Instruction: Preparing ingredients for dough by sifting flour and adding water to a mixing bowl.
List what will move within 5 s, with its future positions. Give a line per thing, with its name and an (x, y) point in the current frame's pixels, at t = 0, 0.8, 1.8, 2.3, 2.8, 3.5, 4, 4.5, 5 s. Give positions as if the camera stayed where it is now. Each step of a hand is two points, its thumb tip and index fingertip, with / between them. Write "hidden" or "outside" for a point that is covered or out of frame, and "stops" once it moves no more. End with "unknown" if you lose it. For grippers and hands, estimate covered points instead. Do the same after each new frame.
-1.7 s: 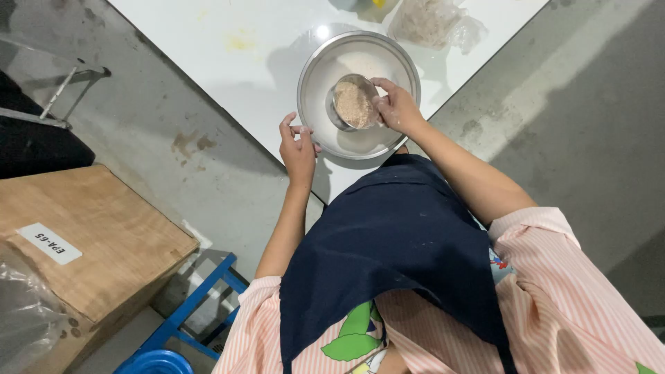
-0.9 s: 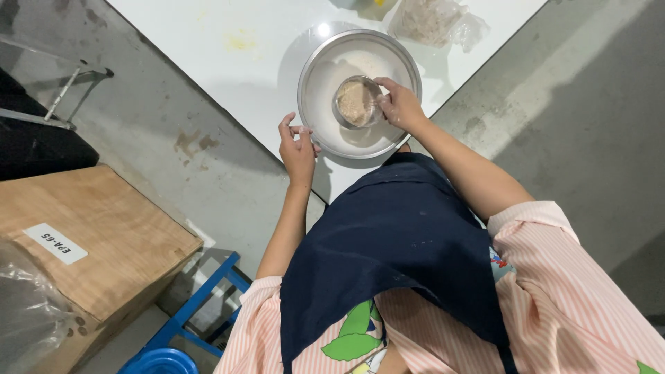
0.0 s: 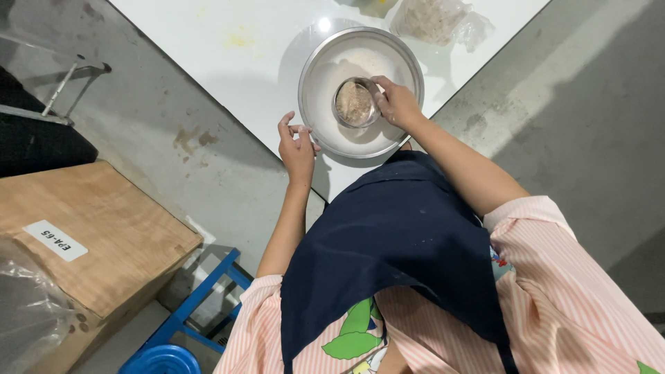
small round metal sieve: (357, 103) (357, 102) (380, 77) (387, 73) (386, 75) (368, 84) (360, 90) (356, 95) (364, 104)
left hand: (303, 129)/(293, 113) (302, 129)/(292, 114) (315, 162)/(297, 140) stops
right hand: (377, 94)/(373, 79) (377, 94)/(371, 76) (395, 69)/(389, 57) (395, 71)/(392, 61) (398, 74)/(393, 66) (385, 86)/(383, 66) (379, 93)/(379, 67) (380, 93)/(373, 65) (389, 102)/(378, 74)

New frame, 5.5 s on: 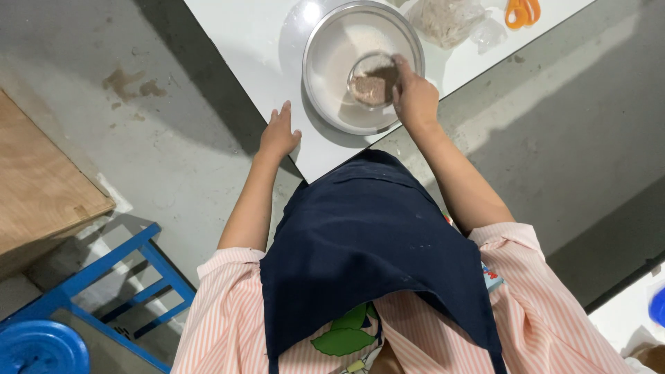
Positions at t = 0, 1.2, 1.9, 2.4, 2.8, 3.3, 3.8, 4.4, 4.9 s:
small round metal sieve: (374, 81) (343, 99) (274, 72) (271, 67) (274, 55) (301, 51) (308, 54) (363, 61) (363, 64)
left hand: (298, 133)/(286, 101) (352, 131)/(340, 68) (302, 85)/(252, 45) (294, 85)/(248, 40) (296, 74)/(257, 26) (323, 73)/(285, 21) (333, 78)/(292, 25) (388, 84)/(363, 26) (501, 11)/(496, 18)
right hand: (398, 87)/(397, 56) (389, 112)/(383, 102) (393, 114)/(393, 111) (407, 116)/(405, 114) (401, 115)/(399, 113) (421, 98)/(416, 99) (438, 84)/(433, 79) (466, 59)/(459, 55) (465, 63)/(460, 55)

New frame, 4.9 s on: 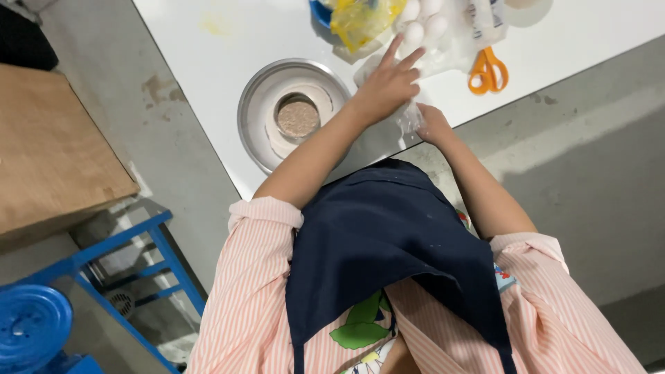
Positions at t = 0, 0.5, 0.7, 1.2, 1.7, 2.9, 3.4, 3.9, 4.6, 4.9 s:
clear plastic bag of flour: (390, 85) (395, 78) (358, 76) (320, 81) (317, 80) (305, 73) (313, 65) (325, 73) (309, 86) (320, 77)
left hand: (408, 89)/(404, 95) (396, 63)/(394, 49) (340, 55)/(331, 46) (266, 98)/(263, 92) (264, 102)/(262, 97) (265, 101)/(261, 98) (261, 91)/(258, 86) (277, 76)/(269, 68) (286, 73)/(285, 64) (294, 71)/(293, 60)
right hand: (412, 121)/(410, 111) (425, 93)/(401, 71) (397, 66)/(349, 74) (332, 79)/(333, 50) (317, 96)/(315, 49) (302, 99)/(287, 52) (312, 86)/(304, 37) (336, 73)/(339, 47) (329, 87)/(316, 83) (343, 93)/(338, 71)

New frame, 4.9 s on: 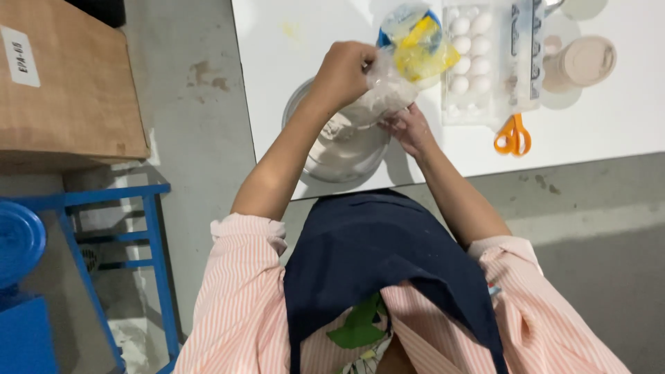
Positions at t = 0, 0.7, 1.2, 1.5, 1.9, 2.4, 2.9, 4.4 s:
clear plastic bag of flour: (376, 96) (431, 108) (424, 101) stops
left hand: (373, 74)/(376, 65) (445, 77)/(455, 77) (412, 118)/(431, 88) (338, 164)/(348, 149) (284, 172)/(288, 159) (265, 166)/(260, 148) (275, 165)/(269, 153) (273, 170)/(268, 158)
right hand: (394, 114)/(394, 95) (426, 131)/(434, 131) (379, 140)/(382, 128) (354, 117)/(355, 102) (354, 123)/(350, 104) (352, 128)/(355, 107) (359, 128)/(360, 104) (355, 132)/(357, 111)

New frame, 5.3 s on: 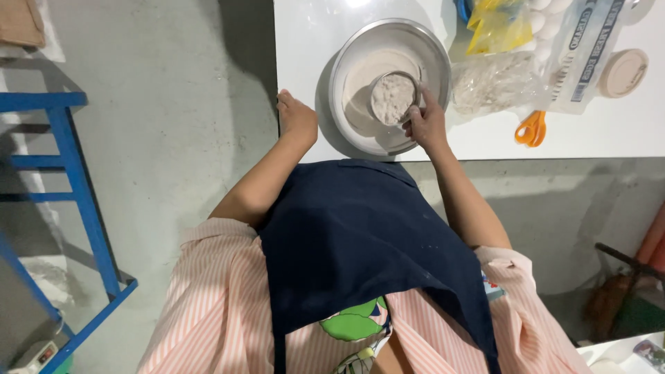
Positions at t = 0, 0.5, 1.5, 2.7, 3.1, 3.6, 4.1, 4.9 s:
left hand: (300, 127)/(292, 110) (301, 124)/(293, 106) (300, 126)/(291, 106) (301, 125)/(293, 103) (301, 123)/(293, 105) (378, 117)/(373, 103) (386, 109)/(385, 97) (389, 123)/(395, 93)

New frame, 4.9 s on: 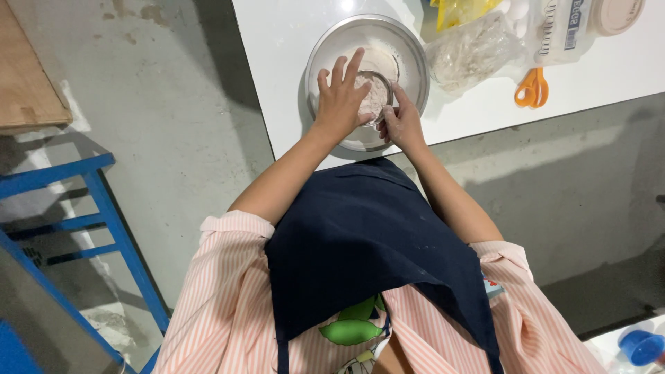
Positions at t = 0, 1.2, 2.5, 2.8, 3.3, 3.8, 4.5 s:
left hand: (371, 118)/(368, 87) (367, 96)/(365, 101) (369, 112)/(371, 102) (374, 110)/(380, 86) (366, 96)/(363, 102) (364, 87)/(371, 88) (348, 94)/(357, 87)

